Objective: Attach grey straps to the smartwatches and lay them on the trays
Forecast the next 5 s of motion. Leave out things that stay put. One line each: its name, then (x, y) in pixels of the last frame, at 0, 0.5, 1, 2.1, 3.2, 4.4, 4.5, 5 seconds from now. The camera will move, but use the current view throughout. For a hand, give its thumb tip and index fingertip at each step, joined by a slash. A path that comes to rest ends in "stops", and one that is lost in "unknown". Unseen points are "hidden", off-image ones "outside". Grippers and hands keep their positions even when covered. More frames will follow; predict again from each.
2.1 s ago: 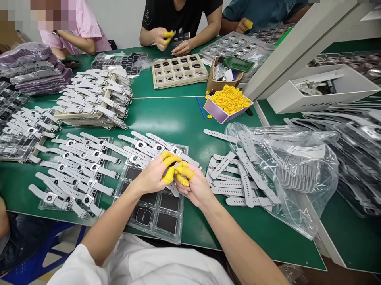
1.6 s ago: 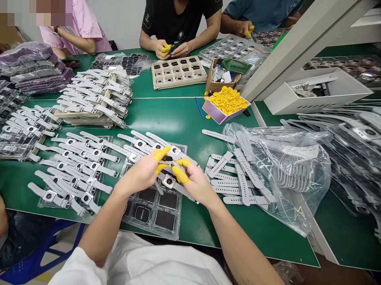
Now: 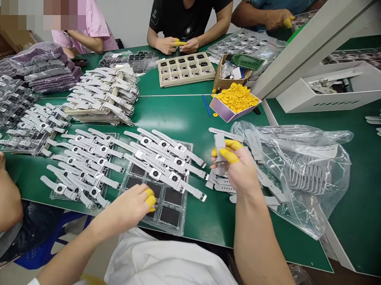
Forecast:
square smartwatch: (149, 207) (171, 161) (172, 161) (134, 142) (176, 166) (136, 172) stops
pair of grey straps: (220, 150) (179, 169) (178, 167) (156, 161) (176, 182) hidden hidden hidden
pair of grey straps: hidden hidden hidden hidden hidden (227, 152) (225, 152) (241, 147)
left hand: (152, 206)/(152, 207) (166, 167)/(183, 157) (171, 166)/(182, 155) (143, 139)/(140, 140) (173, 170)/(182, 158) (130, 168)/(130, 170) (130, 166)/(129, 169) (125, 185)/(125, 184)
right hand: (219, 148)/(219, 144) (173, 170)/(176, 176) (177, 164)/(178, 173) (173, 168)/(175, 181) (175, 164)/(180, 172) (226, 156)/(228, 150) (226, 157)/(228, 152) (244, 144)/(244, 138)

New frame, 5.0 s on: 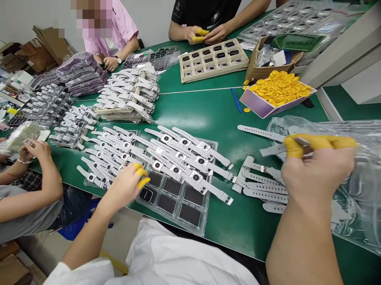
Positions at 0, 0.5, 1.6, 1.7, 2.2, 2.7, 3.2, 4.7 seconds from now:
square smartwatch: (147, 195) (148, 193) (200, 156) (200, 156) (205, 158) (193, 153) (199, 149) (180, 158)
pair of grey straps: (283, 147) (262, 142) (205, 163) (205, 163) (210, 168) (212, 174) (204, 168) (190, 164)
left hand: (146, 178)/(146, 177) (146, 195)/(147, 201) (194, 162)/(214, 151) (195, 161)/(214, 151) (200, 162)/(212, 155) (206, 158)/(204, 152) (198, 154)/(206, 143) (157, 158)/(161, 159)
right hand: (288, 143)/(287, 136) (293, 141)/(281, 146) (203, 161)/(203, 168) (203, 160)/(205, 168) (205, 158)/(209, 168) (208, 156)/(204, 164) (205, 159)/(206, 166) (200, 174)/(204, 183)

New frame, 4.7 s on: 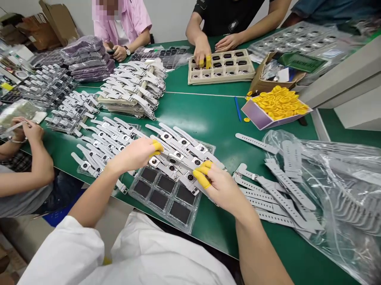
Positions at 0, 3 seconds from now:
clear plastic tray of strapped watches: (173, 179) (93, 155)
left hand: (156, 152)/(160, 154) (66, 168)/(72, 160)
right hand: (196, 173)/(198, 182) (237, 155)/(232, 149)

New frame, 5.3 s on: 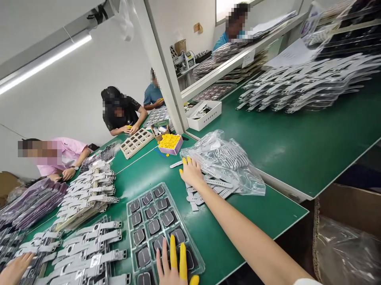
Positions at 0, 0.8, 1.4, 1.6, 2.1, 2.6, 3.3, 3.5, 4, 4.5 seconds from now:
square smartwatch: (159, 192) (157, 189) (156, 188) (154, 187) (161, 185) stops
pair of grey straps: hidden (180, 171) (174, 195) (174, 192) (171, 192) (171, 188) (171, 190) stops
left hand: (187, 267)/(181, 246) (162, 195)/(160, 191) (164, 189)/(167, 189) (162, 190)/(165, 189) (170, 190)/(174, 181) (166, 187)/(172, 179) (167, 189)/(173, 181) (166, 191)/(174, 182) stops
right hand: (182, 169)/(184, 159) (183, 171)/(186, 170) (165, 185)/(169, 189) (169, 180)/(169, 188) (165, 186)/(172, 191) (166, 181)/(173, 186) (164, 183)/(170, 190) stops

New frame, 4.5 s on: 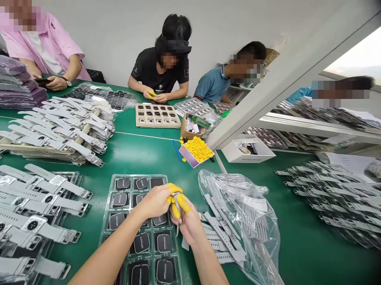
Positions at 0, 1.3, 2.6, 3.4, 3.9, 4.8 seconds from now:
pair of grey straps: (177, 209) (184, 206) (182, 211) (168, 220) (168, 219) (174, 220)

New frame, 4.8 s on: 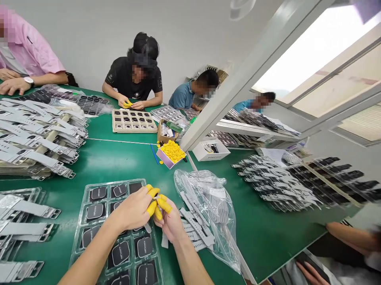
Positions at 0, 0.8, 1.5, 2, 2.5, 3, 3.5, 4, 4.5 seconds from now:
square smartwatch: (155, 198) (136, 191) stops
square smartwatch: (119, 191) hidden hidden hidden hidden hidden (150, 186) (154, 195) (156, 195)
pair of grey straps: (151, 220) (141, 196) (144, 202) stops
pair of grey straps: hidden hidden hidden hidden hidden (167, 236) (158, 207) (157, 206) (160, 205)
left hand: (151, 204)/(157, 201) (113, 182)/(119, 179) (119, 195)/(120, 192) (123, 190)/(127, 189) (133, 194)/(134, 196) (129, 193)/(133, 196) (145, 192)/(152, 189) (148, 199)/(161, 193) (153, 197)/(160, 196)
right hand: (158, 198)/(156, 205) (156, 196)/(155, 191) (172, 201)/(177, 195) (168, 223)/(168, 210) (171, 252)/(159, 231) (165, 239)/(167, 241) (157, 196)/(156, 200) (156, 199)/(157, 205) (159, 197)/(161, 204)

